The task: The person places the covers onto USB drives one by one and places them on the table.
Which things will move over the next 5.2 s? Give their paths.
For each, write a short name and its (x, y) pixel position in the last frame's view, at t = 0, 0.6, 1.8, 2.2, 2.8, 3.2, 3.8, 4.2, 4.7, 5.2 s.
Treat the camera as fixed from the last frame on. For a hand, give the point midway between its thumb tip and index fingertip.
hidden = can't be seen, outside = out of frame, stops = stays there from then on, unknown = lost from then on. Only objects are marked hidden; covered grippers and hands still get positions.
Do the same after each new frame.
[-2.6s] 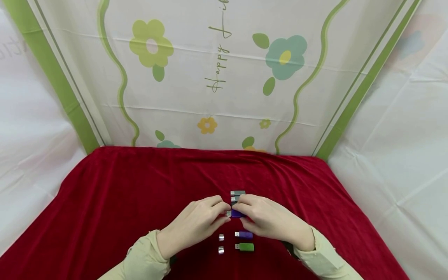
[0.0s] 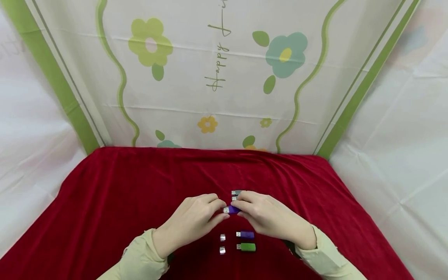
purple USB drive: (234, 210) (241, 198) (240, 212) stops
clear USB cap: (226, 210) (234, 198) (235, 212) stops
purple USB drive: (246, 234) (246, 234) (246, 234) (246, 234) (246, 234) (246, 234) (242, 235) (242, 234) (242, 219) (243, 209)
left hand: (226, 215) (222, 215) (221, 222) (220, 223) (219, 225) (219, 228) (217, 232) (216, 234) (215, 235) (218, 238)
right hand: (236, 213) (244, 202) (246, 215) (246, 215) (251, 227) (250, 236) (250, 237) (251, 234) (249, 223) (248, 214)

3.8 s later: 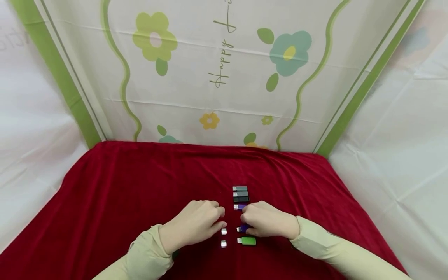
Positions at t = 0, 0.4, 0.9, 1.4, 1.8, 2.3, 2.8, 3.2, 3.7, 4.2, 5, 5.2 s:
purple USB drive: (244, 229) (244, 228) (244, 213) (245, 203) (246, 205) (248, 204) (248, 205) (248, 206) (249, 202) (249, 190) (248, 194) (248, 194)
clear USB cap: (224, 231) (224, 231) (224, 231) (224, 231) hidden hidden hidden hidden hidden (228, 192) stops
left hand: (220, 226) (219, 227) (218, 228) (220, 231) (223, 233) (224, 233) (223, 235) (224, 233) (228, 223) (230, 198) stops
right hand: (251, 232) (252, 229) (250, 217) (250, 209) (249, 211) (251, 210) (250, 211) (251, 211) (250, 207) (250, 196) (249, 199) (249, 199)

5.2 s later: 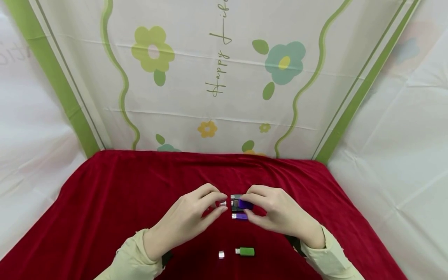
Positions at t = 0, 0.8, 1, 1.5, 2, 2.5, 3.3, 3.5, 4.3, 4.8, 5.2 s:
purple USB drive: (243, 204) (241, 205) (241, 207) (239, 209) (238, 210) (237, 212) (237, 213) (237, 212) stops
clear USB cap: (223, 203) (225, 206) (226, 207) (225, 208) (225, 210) (227, 211) (227, 213) (227, 212) stops
left hand: (225, 207) (227, 211) (228, 213) (228, 215) (228, 216) (229, 218) (231, 219) (230, 217) stops
right hand: (244, 209) (242, 211) (242, 212) (239, 214) (239, 215) (238, 217) (237, 218) (237, 218) (238, 215) stops

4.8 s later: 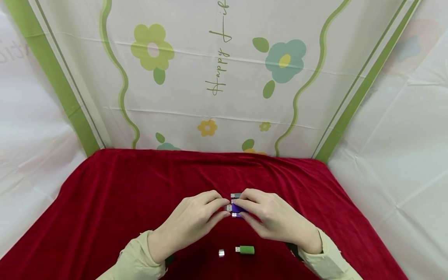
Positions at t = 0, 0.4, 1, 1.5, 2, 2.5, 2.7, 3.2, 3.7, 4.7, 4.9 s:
purple USB drive: (237, 208) (235, 209) (235, 209) (234, 212) (235, 211) (235, 211) (235, 211) (239, 209) (243, 217) (240, 224) (242, 224)
clear USB cap: (229, 208) (228, 208) (228, 208) (227, 212) (226, 211) (226, 211) (227, 212) (230, 209) (237, 217) (235, 224) (235, 224)
left hand: (228, 212) (228, 213) (228, 213) (227, 216) (227, 216) (227, 216) (227, 216) (226, 215) (223, 220) (218, 235) (219, 235)
right hand: (236, 213) (236, 213) (234, 212) (234, 217) (234, 216) (236, 215) (236, 216) (239, 214) (246, 222) (245, 229) (243, 236)

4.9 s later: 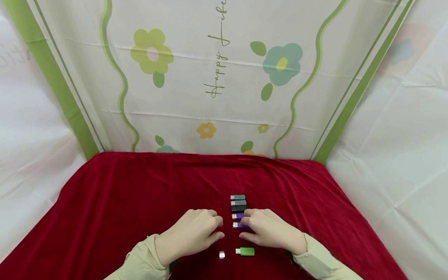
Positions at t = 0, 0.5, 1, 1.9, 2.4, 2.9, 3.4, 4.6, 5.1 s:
green USB drive: (246, 251) (246, 251) (245, 249) (248, 242) (252, 220) (248, 208) (247, 205) (249, 200) (248, 199)
clear USB cap: (222, 254) (222, 254) (222, 254) (222, 254) hidden hidden hidden hidden (220, 204)
left hand: (219, 236) (218, 237) (218, 238) (218, 242) (222, 253) (223, 259) (222, 261) (228, 224) (225, 208)
right hand: (243, 237) (246, 257) (245, 256) (250, 246) (251, 225) (247, 213) (245, 210) (247, 206) (246, 206)

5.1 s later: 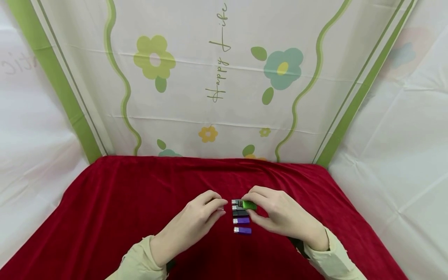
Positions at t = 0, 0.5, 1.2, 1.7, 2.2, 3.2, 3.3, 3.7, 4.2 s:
green USB drive: (248, 205) (246, 206) (244, 206) (243, 206) (243, 207) (239, 212) stops
right hand: (246, 211) (244, 211) (242, 211) (243, 211) (241, 212) (238, 218) stops

